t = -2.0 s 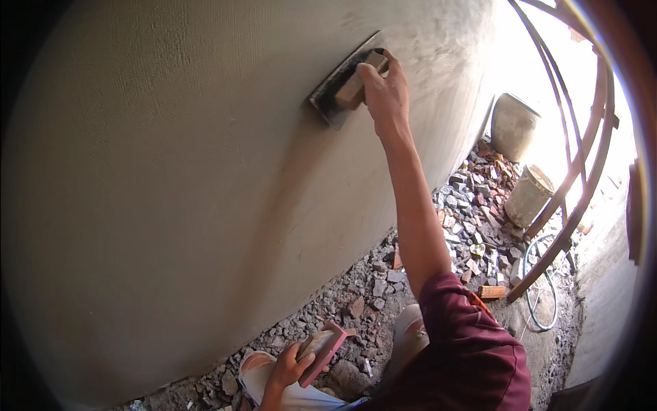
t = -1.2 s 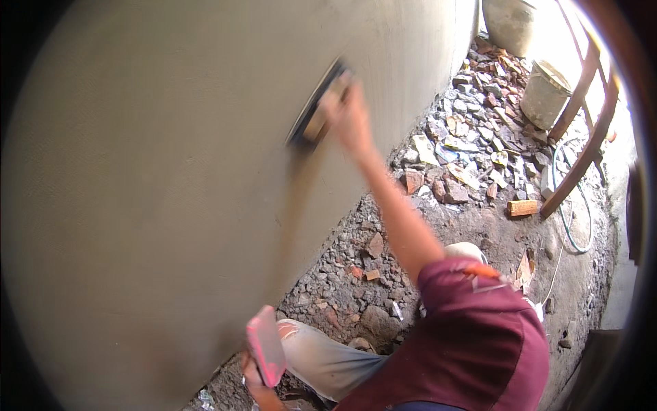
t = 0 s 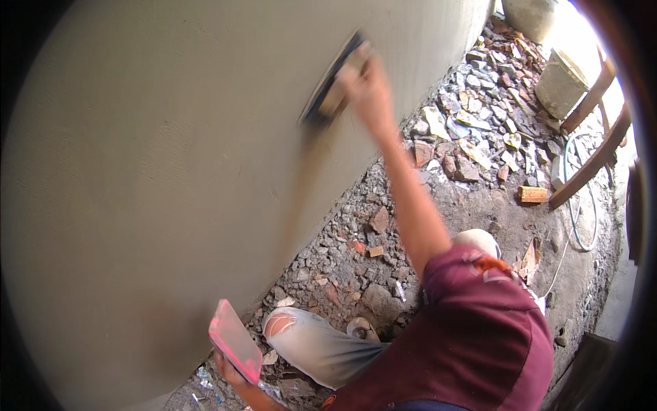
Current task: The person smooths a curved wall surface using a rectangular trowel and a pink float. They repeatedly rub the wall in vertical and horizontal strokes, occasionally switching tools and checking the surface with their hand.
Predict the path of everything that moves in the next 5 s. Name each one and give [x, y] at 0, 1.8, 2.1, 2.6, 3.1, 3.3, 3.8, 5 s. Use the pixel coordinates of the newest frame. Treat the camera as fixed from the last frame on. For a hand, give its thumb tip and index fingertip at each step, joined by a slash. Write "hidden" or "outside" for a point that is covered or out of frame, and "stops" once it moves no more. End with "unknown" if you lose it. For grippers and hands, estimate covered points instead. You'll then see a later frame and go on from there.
black rectangular trowel with wooden handle: [336, 81] [396, 11] [308, 180] [323, 69] outside [322, 79] [330, 19] [350, 51]
pink float with wooden handle: [235, 342] [242, 320] [286, 235] [266, 241] [273, 283] [307, 215] [296, 257] [325, 148]
left hand: [226, 348]/[219, 330] [241, 328]/[221, 300] [273, 262]/[248, 233] [270, 254]/[238, 224] [277, 282]/[234, 251] [303, 245]/[254, 213] [299, 262]/[264, 232] [322, 136]/[294, 138]
right hand: [333, 83]/[359, 53] [401, 13]/[414, 9] [319, 150]/[339, 114] [328, 65]/[352, 33] outside [322, 71]/[346, 28] [338, 20]/outside [352, 54]/[373, 24]

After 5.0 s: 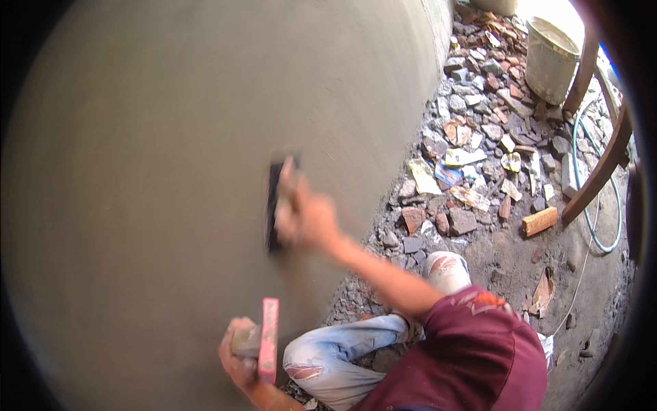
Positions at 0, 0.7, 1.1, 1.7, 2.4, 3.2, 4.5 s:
black rectangular trowel with wooden handle: [282, 204] [295, 234] [338, 89] [330, 89] [320, 167] [316, 270] [322, 261]
pink float with wooden handle: [265, 340] [348, 293] [314, 284] [226, 309] [235, 301] [256, 259] [302, 235]
left hand: [251, 353]/[251, 325] [324, 315]/[326, 283] [293, 308]/[283, 279] [230, 339]/[214, 323] [242, 327]/[228, 312] [257, 292]/[226, 266] [302, 266]/[277, 247]
right hand: [287, 203]/[296, 157] [299, 229]/[309, 191] [332, 94]/[348, 68] [328, 89]/[344, 59] [319, 177]/[325, 142] [315, 258]/[324, 225] [320, 250]/[327, 216]

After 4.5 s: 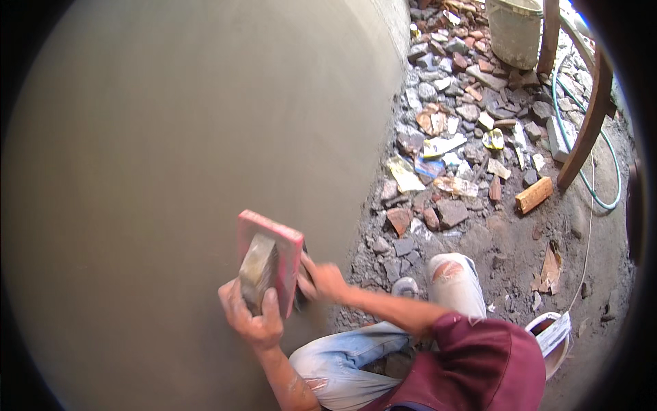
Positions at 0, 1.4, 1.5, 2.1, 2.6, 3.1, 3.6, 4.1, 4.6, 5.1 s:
black rectangular trowel with wooden handle: [305, 279] outside outside [275, 12] [252, 128] [212, 147] [204, 135] [305, 38] outside outside
pink float with wooden handle: [267, 263] [309, 142] [287, 183] [263, 210] [118, 229] [105, 218] [103, 220] [85, 75] [132, 185] [132, 121]
left hand: [272, 293]/[244, 278] [316, 175]/[283, 162] [296, 220]/[260, 210] [275, 233]/[241, 224] [131, 249]/[103, 249] [116, 234]/[87, 229] [117, 234]/[89, 231] [78, 81]/[48, 66] [146, 205]/[109, 187] [136, 127]/[107, 99]
right hand: [301, 269]/[302, 234] outside outside [275, 2]/outside [254, 124]/[247, 82] [218, 146]/[196, 110] [214, 129]/[195, 88] [310, 18]/[314, 4] outside outside

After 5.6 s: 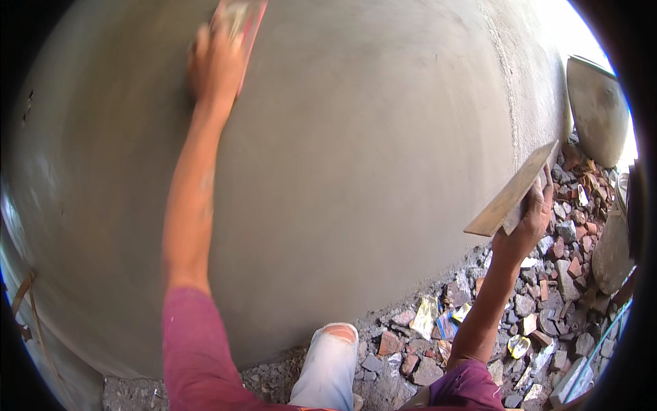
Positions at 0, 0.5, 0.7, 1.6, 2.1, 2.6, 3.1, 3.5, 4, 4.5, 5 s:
black rectangular trowel with wooden handle: [513, 191] [495, 187] [503, 192] [465, 185] [469, 192] [424, 196] [413, 198] [408, 201] [425, 195] [432, 191] [408, 199]
pink float with wooden handle: [240, 31] outside [299, 87] [327, 64] [300, 112] [227, 170] [139, 127] [150, 145] [118, 56] [144, 86] [282, 262]
left hand: [236, 32]/[219, 10] outside [298, 86]/[301, 49] [327, 73]/[331, 43] [301, 121]/[299, 89] [230, 178]/[215, 152] [139, 120]/[113, 109] [143, 138]/[116, 123] [115, 51]/[96, 45] [140, 81]/[119, 71] [273, 266]/[255, 238]
right hand: [531, 181]/[536, 161] [519, 175]/[517, 152] [519, 176]/[520, 154] [477, 167]/[480, 153] [479, 173]/[482, 159] [444, 173]/[443, 154] [433, 174]/[433, 155] [424, 180]/[426, 160] [437, 179]/[438, 161] [445, 178]/[445, 161] [427, 186]/[433, 162]

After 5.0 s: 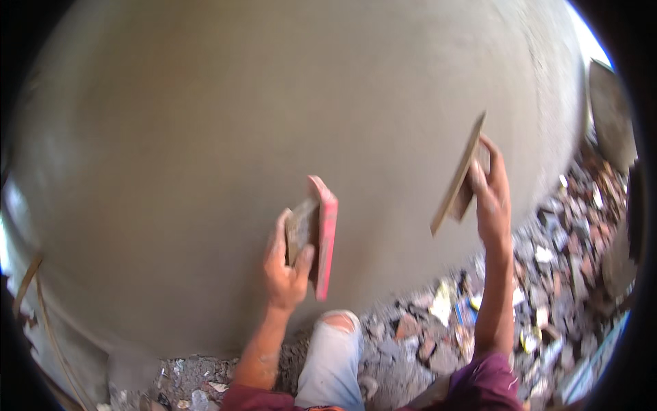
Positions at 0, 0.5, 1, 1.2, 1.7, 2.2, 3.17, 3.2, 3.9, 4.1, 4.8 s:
black rectangular trowel with wooden handle: [460, 174] [424, 354] [420, 352] [420, 352] [420, 352] [420, 352] [426, 351] [438, 349] [555, 257] [577, 164] [551, 241]
pink float with wooden handle: [318, 236] [371, 305] [386, 309] [387, 311] [387, 311] [386, 309] [339, 283] [345, 283] [411, 321] [417, 293] [450, 328]
left hand: [309, 241]/[287, 210] [352, 303]/[371, 298] [371, 303]/[393, 299] [374, 304]/[393, 303] [372, 302]/[392, 302] [370, 301]/[392, 301] [324, 277]/[337, 263] [330, 277]/[343, 263] [398, 314]/[417, 282] [408, 281]/[417, 255] [476, 281]/[479, 252]
right hand: [474, 163]/[477, 140] [430, 344]/[437, 333] [420, 305]/[424, 285] [421, 306]/[425, 290] [421, 304]/[425, 295] [423, 305]/[428, 296] [433, 352]/[439, 339] [446, 347]/[446, 336] [562, 236]/[554, 238] [577, 158]/[574, 158] [555, 246]/[555, 230]

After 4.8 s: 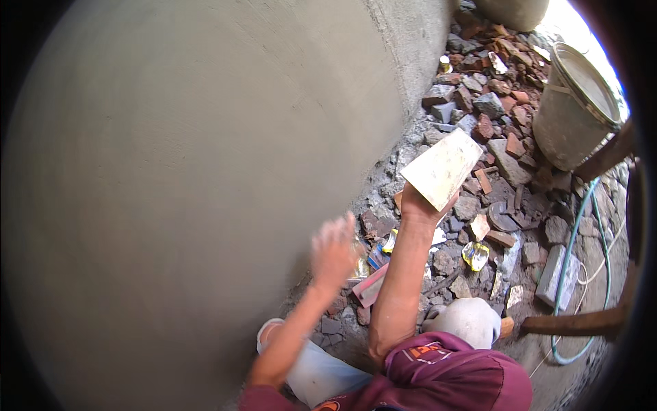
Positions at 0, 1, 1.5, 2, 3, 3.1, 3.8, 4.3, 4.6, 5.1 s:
black rectangular trowel with wooden handle: [442, 169] [466, 167] [454, 162] [356, 108] [262, 97] [196, 83] outside outside outside outside
pink float with wooden handle: [372, 286] [372, 286] [372, 286] [372, 286] [145, 308] [97, 330] [48, 316] [47, 314] [47, 316] [51, 307]
left hand: [361, 248]/[347, 217] [282, 139]/[277, 119] [301, 147]/[290, 146] [280, 261]/[264, 240] [161, 329]/[137, 328] [110, 347]/[91, 354] [52, 321]/[41, 335] [50, 320]/[41, 334] [49, 319]/[41, 333] [47, 308]/[44, 318]
right hand: [451, 169]/[444, 148] [479, 174]/[472, 150] [459, 166]/[452, 149] [374, 96]/[375, 98] [290, 79]/[313, 61] [226, 72]/[250, 43] outside outside outside outside

